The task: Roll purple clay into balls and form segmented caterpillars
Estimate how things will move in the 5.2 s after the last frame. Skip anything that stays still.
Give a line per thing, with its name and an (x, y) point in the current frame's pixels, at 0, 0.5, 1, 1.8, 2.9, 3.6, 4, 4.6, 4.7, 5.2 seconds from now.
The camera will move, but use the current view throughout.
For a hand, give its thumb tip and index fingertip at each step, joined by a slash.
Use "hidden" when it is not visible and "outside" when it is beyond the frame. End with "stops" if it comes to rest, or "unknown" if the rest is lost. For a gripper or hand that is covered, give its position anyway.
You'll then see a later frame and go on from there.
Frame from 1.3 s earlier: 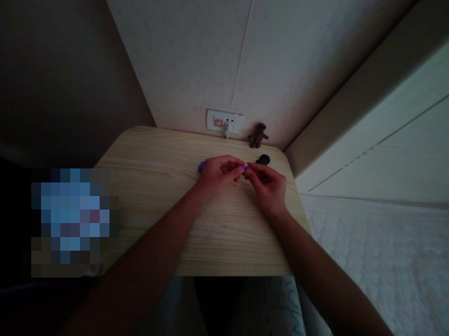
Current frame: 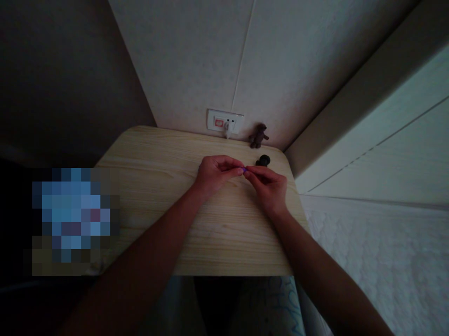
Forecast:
small segmented purple clay caterpillar: (243, 170) (245, 168) (243, 169) (230, 187) (230, 187) (225, 192) stops
large lump of purple clay: (202, 167) (202, 167) (214, 166) (229, 164) (230, 169) (224, 162) (225, 164) (230, 171) stops
left hand: (248, 171)/(242, 166) (248, 171)/(244, 166) (223, 150)/(226, 154) (232, 168)/(235, 157) (233, 171)/(237, 166) (227, 163)/(229, 156) (229, 165)/(232, 158) (233, 175)/(237, 172) (233, 175)/(238, 172) (233, 170)/(237, 170)
right hand: (245, 172)/(246, 169) (244, 173)/(246, 167) (244, 172)/(244, 168) (241, 173)/(243, 157) (243, 182)/(244, 174) (224, 194)/(222, 191) (227, 190)/(229, 183) (235, 180)/(234, 171) (234, 180)/(234, 172) (233, 177)/(236, 168)

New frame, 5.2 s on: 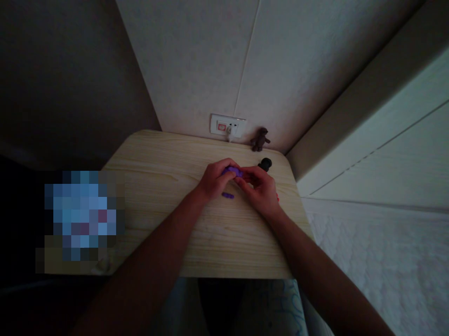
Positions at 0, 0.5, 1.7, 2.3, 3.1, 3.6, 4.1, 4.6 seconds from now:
large lump of purple clay: (234, 172) (241, 170) (232, 164) (239, 160) (239, 164) (236, 165) (233, 165) (233, 173)
left hand: (236, 173)/(239, 173) (246, 179)/(241, 167) (232, 159)/(232, 156) (234, 160)/(234, 157) (243, 166)/(241, 156) (235, 160)/(236, 163) (233, 156)/(232, 158) (240, 162)/(237, 160)
right hand: (235, 180)/(238, 171) (239, 173)/(245, 168) (237, 161)/(234, 163) (232, 164)/(246, 156) (242, 162)/(239, 156) (235, 166)/(238, 161) (236, 165)/(240, 158) (236, 167)/(238, 163)

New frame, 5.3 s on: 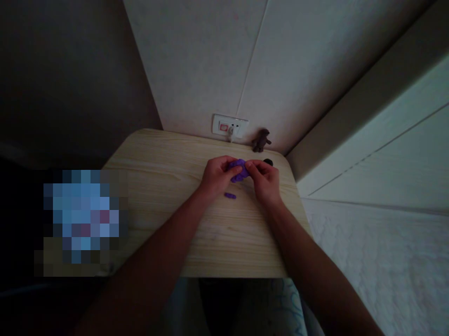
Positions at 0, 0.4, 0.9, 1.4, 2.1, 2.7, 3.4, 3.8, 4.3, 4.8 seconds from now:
large lump of purple clay: (239, 170) (240, 167) (238, 172) (239, 167) (241, 174) (242, 173) (246, 165) (246, 166) (247, 167) (252, 167)
left hand: (247, 168)/(241, 165) (244, 163)/(239, 159) (243, 156)/(239, 165) (243, 160)/(240, 162) (249, 165)/(244, 154) (248, 160)/(244, 161) (245, 160)/(239, 159) (251, 167)/(247, 159) (247, 162)/(238, 163) (254, 176)/(249, 160)
right hand: (246, 162)/(245, 165) (248, 160)/(246, 163) (246, 163)/(242, 170) (242, 165)/(244, 157) (245, 166)/(238, 167) (244, 164)/(241, 166) (235, 171)/(241, 161) (244, 167)/(240, 167) (239, 173)/(243, 165) (249, 169)/(252, 180)

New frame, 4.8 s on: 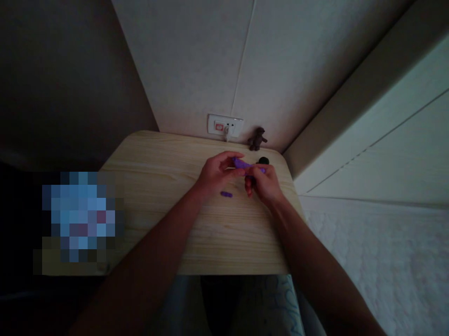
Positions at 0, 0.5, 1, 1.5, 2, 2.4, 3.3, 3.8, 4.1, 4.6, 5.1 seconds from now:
large lump of purple clay: (246, 165) (238, 166) (243, 163) (243, 163) (240, 162) (234, 163) (237, 167) (242, 165) (238, 165) (235, 163) (232, 164)
left hand: (248, 174)/(243, 159) (235, 162)/(234, 163) (236, 164)/(239, 154) (241, 165)/(234, 160) (246, 169)/(241, 159) (238, 161)/(233, 158) (236, 161)/(234, 162) (248, 167)/(241, 165) (241, 167)/(237, 161) (238, 164)/(237, 154) (239, 166)/(236, 165)
right hand: (243, 167)/(246, 178) (237, 168)/(237, 166) (239, 166)/(240, 158) (239, 171)/(242, 157) (240, 163)/(239, 167) (237, 166)/(239, 158) (231, 176)/(234, 167) (240, 163)/(241, 173) (243, 161)/(246, 156) (237, 168)/(237, 165) unknown

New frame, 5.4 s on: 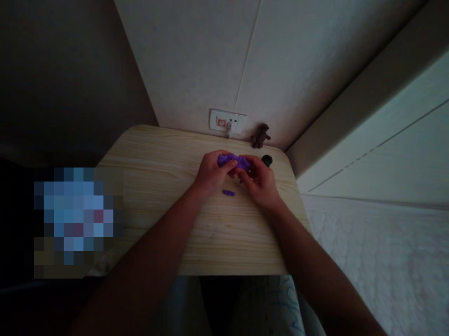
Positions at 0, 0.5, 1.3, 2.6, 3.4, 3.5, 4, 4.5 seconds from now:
large lump of purple clay: (234, 161) (232, 160) (236, 162) (237, 161) (237, 165) (237, 164) (238, 171) (240, 164)
left hand: (239, 161)/(234, 160) (242, 159)/(237, 155) (243, 168)/(245, 160) (243, 163)/(241, 162) (241, 161)/(238, 160) stops
right hand: (236, 170)/(239, 159) (248, 162)/(239, 157) (238, 164)/(235, 164) (239, 166)/(240, 169) (241, 162)/(240, 160) (241, 162)/(240, 162) (241, 163)/(244, 160) (235, 168)/(237, 157)

